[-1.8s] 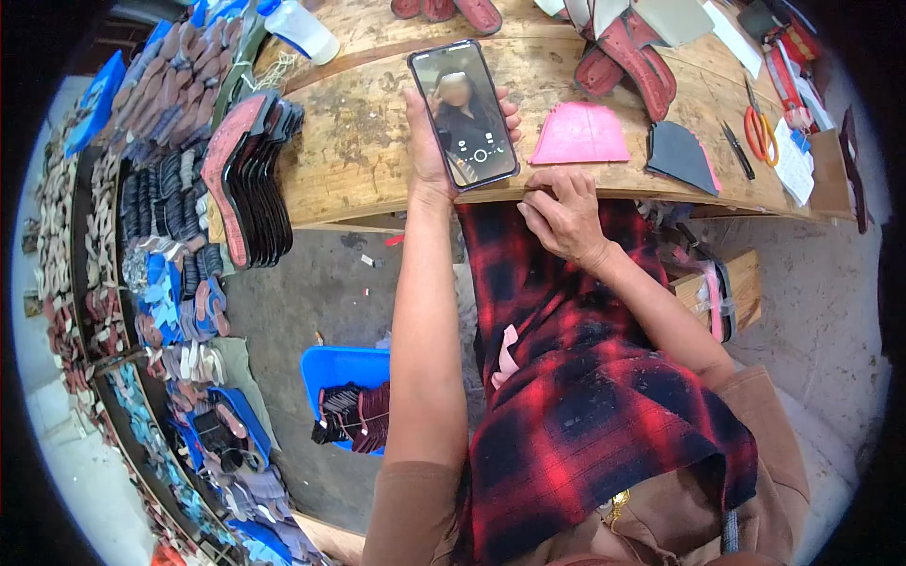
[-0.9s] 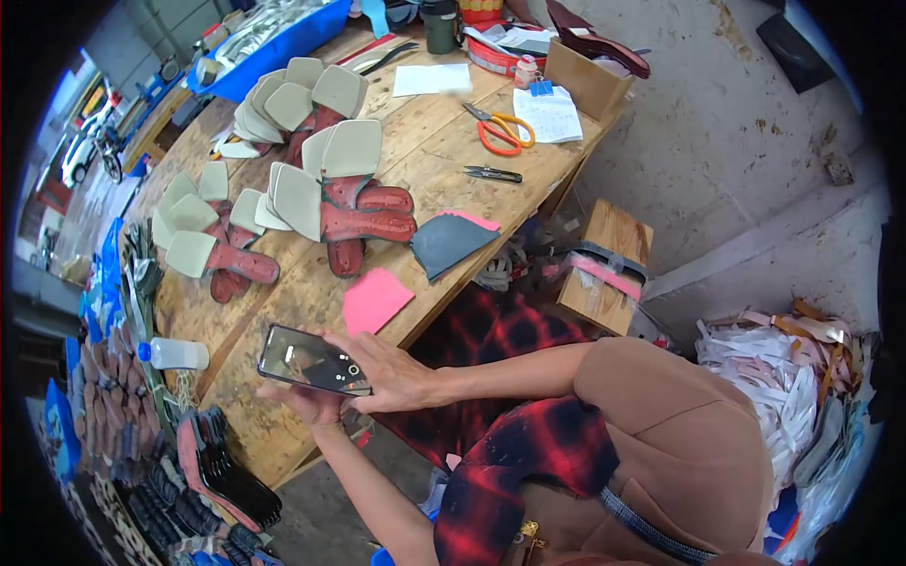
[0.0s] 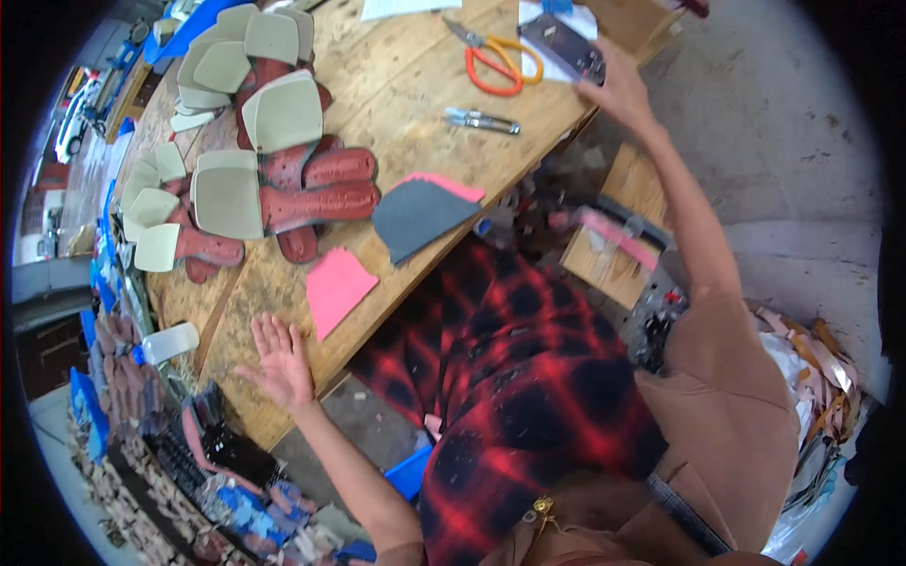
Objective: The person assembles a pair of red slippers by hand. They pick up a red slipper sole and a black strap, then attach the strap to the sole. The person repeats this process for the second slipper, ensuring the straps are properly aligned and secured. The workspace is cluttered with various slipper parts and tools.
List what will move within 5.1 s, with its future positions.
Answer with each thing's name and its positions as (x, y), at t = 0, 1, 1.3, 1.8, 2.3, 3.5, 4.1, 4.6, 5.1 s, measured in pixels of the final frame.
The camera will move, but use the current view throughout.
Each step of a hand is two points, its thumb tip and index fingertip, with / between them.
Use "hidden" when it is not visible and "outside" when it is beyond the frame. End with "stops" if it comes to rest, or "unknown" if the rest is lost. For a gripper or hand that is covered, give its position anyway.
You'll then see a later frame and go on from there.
black thread snips: (481, 122) (476, 118) (549, 100) hidden hidden hidden hidden hidden hidden
bundle of black straps: (623, 218) (623, 218) (623, 218) (620, 217) (616, 216) (358, 410) (351, 437) (365, 381) (360, 355)
left hand: (235, 371)/(255, 318) (240, 375)/(252, 332) (244, 369)/(251, 334) (265, 364)/(265, 346) (354, 354)/(357, 322) (397, 375)/(389, 352) (421, 421)/(365, 372) (422, 364)/(388, 344) (427, 349)/(390, 313)
right hand: (582, 81)/(594, 43) (483, 123)/(499, 109) (548, 121)/(543, 98) (588, 192)/(595, 182) (627, 212)/(632, 215) (421, 392)/(403, 381) (399, 413)/(390, 408) (407, 345)/(405, 335) (414, 343)/(398, 332)

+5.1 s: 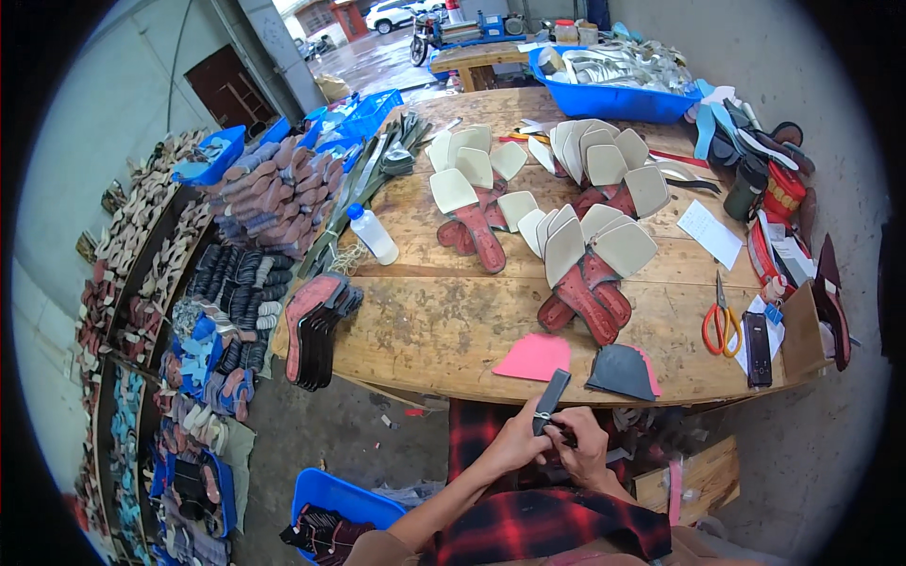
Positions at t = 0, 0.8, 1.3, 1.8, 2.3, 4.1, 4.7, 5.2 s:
bundle of black straps: (548, 405) (519, 446) (465, 438) (454, 454) (472, 480) (560, 465) (549, 467) (549, 467)
single black strap: hidden hidden hidden hidden hidden (793, 501) (781, 471) (529, 442)
left hand: (554, 442)/(552, 403) (537, 461)/(536, 437) (457, 409)/(444, 383) (424, 433)/(408, 393) (457, 469)/(468, 458) (625, 506)/(645, 485) (735, 380)/(801, 439) (240, 267)/(247, 267)
right hand: (553, 432)/(559, 416) (703, 314)/(712, 307) (503, 470)/(505, 447) (517, 433)/(518, 421) (464, 468)/(469, 485) unknown

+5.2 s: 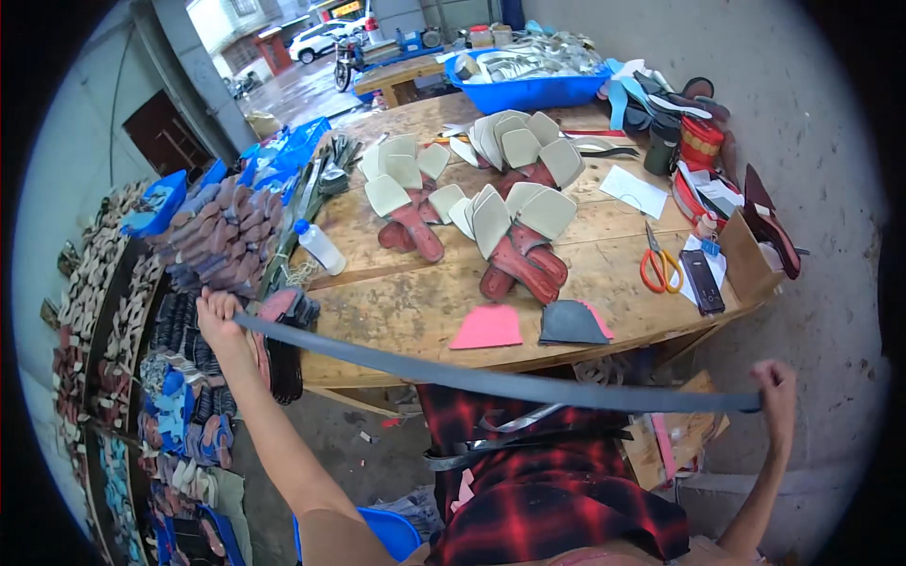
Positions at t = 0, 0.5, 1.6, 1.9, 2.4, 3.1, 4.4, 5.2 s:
single black strap: (495, 383) (569, 426) (507, 384) (525, 333) (521, 310) (551, 373) (583, 300) (578, 333)
pink leather piece: (488, 328) (488, 328) (491, 321) (499, 311) stops
gray piece with pink edge: (575, 324) (575, 324) (564, 329) (560, 329) (536, 336) (533, 326) stops
left hand: (202, 290)/(209, 288) (260, 354)/(273, 348) (483, 355)/(479, 354) (531, 291)/(537, 294) (526, 277)/(529, 283) (550, 369)/(555, 364) (480, 215)/(467, 214) (480, 195)/(479, 196)
right hand: (772, 368)/(768, 372) (750, 383)/(752, 376) (584, 363)/(586, 330) (598, 356)/(574, 327) (573, 353)/(550, 329) (586, 356)/(566, 366) (579, 236)/(575, 237) (548, 255)/(545, 247)

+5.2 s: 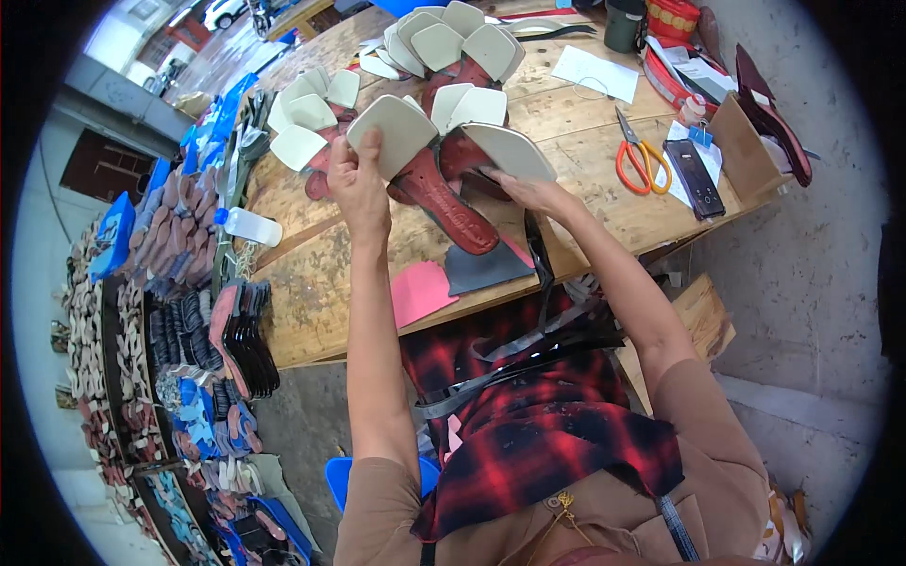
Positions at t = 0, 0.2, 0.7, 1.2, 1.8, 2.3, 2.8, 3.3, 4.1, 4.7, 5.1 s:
black thread snips: hidden hidden hidden hidden (539, 259) (550, 264) hidden hidden hidden hidden (608, 339)
single black strap: (539, 262) (528, 261) (540, 260) (523, 240) (505, 272) (519, 274) (471, 201) hidden hidden (573, 315) (565, 298)
red sole with cream toe: (425, 180) (416, 192) (436, 199) (386, 277) (480, 314) (494, 311) (545, 279) (511, 366) (550, 350) (560, 352) (556, 331)
red sole with cream toe: (474, 156) (454, 168) (477, 171) (443, 180) stops
left hand: (368, 139)/(371, 139) (363, 147)/(363, 143) (377, 151)/(381, 148) (309, 227)/(320, 211) (419, 258)/(428, 248) (440, 253)/(447, 247) (506, 266)/(485, 217) (483, 411)/(490, 351) (517, 423)/(512, 346) (524, 418)/(536, 362) (532, 402)/(529, 343)
right hand: (484, 177)/(480, 168) (488, 181)/(482, 172) (527, 177)/(525, 168) (493, 153)/(490, 150) (507, 257)/(508, 259) (520, 257)/(521, 260) (560, 225)/(576, 238) (612, 255)/(611, 249) (576, 334)/(572, 326) (591, 309)/(574, 313) (603, 307)/(577, 308)

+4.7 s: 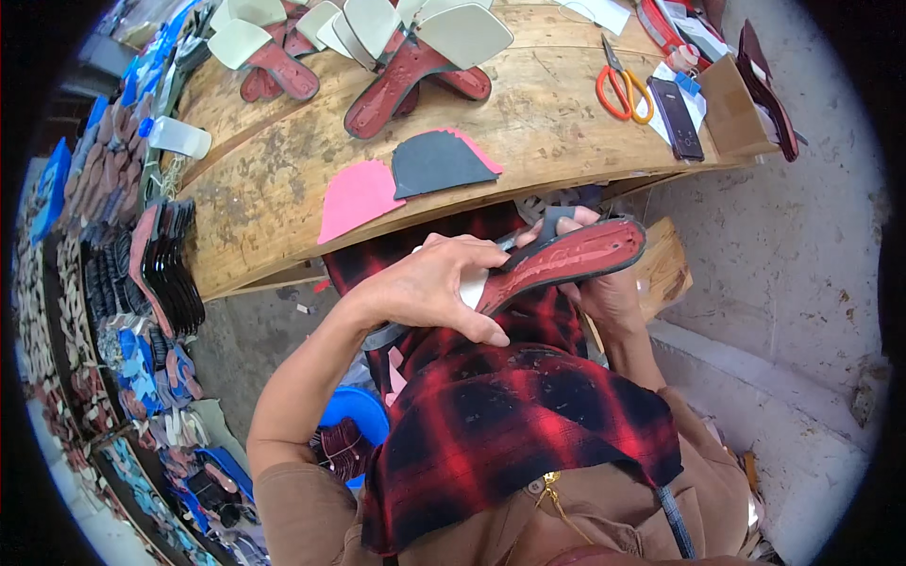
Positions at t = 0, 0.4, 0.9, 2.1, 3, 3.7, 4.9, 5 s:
black thread snips: hidden (598, 257) (571, 165) (572, 199) (534, 131) hidden hidden hidden
single black strap: (556, 224) (544, 203) (526, 193) (539, 183) (459, 150) (600, 202) (562, 186) (572, 197)
red sole with cream toe: (535, 266) (530, 242) (518, 235) (506, 314) (420, 246) (464, 156) (570, 166) (562, 171)
left hand: (491, 342)/(506, 275) (500, 322)/(496, 254) (518, 296)/(518, 220) (488, 313)/(477, 325) (494, 300)/(457, 199) (519, 142)/(484, 72) (485, 152)/(473, 126) (531, 216)/(511, 144)
right hand: (579, 220)/(558, 222) (597, 218)/(563, 217) (549, 147)/(511, 166) (574, 168)/(557, 190) (487, 109)/(455, 124) (545, 183)/(533, 161) (559, 243)/(615, 123) (576, 239)/(594, 122)

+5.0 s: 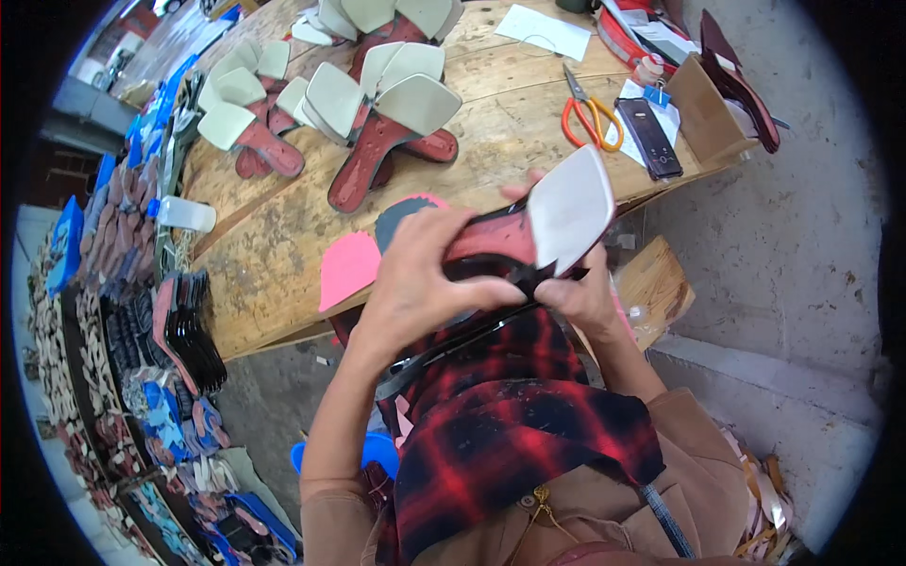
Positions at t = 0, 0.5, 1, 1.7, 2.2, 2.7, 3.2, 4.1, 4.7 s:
black thread snips: hidden (600, 158) hidden hidden (545, 168) hidden hidden hidden hidden
single black strap: (510, 269) (540, 196) (529, 101) (511, 117) (524, 119) stops
red sole with cream toe: (512, 233) (517, 263) (516, 191) (478, 245) (466, 226) (468, 296) (439, 318) (330, 273) (347, 278)
left hand: (492, 279)/(467, 212) (514, 304)/(503, 246) (537, 246)/(516, 157) (483, 291)/(473, 217) (482, 264)/(452, 205) (458, 306)/(448, 283) (410, 307)/(416, 306) (330, 261)/(357, 235) (309, 270)/(344, 243)
right hand: (522, 305)/(540, 176) (559, 149)/(560, 157) (514, 10)/(533, 35) (503, 198)/(493, 203) (523, 163)/(499, 146) (483, 269)/(464, 238) (435, 270)/(418, 253) (395, 294)/(389, 274) (402, 279)/(413, 299)

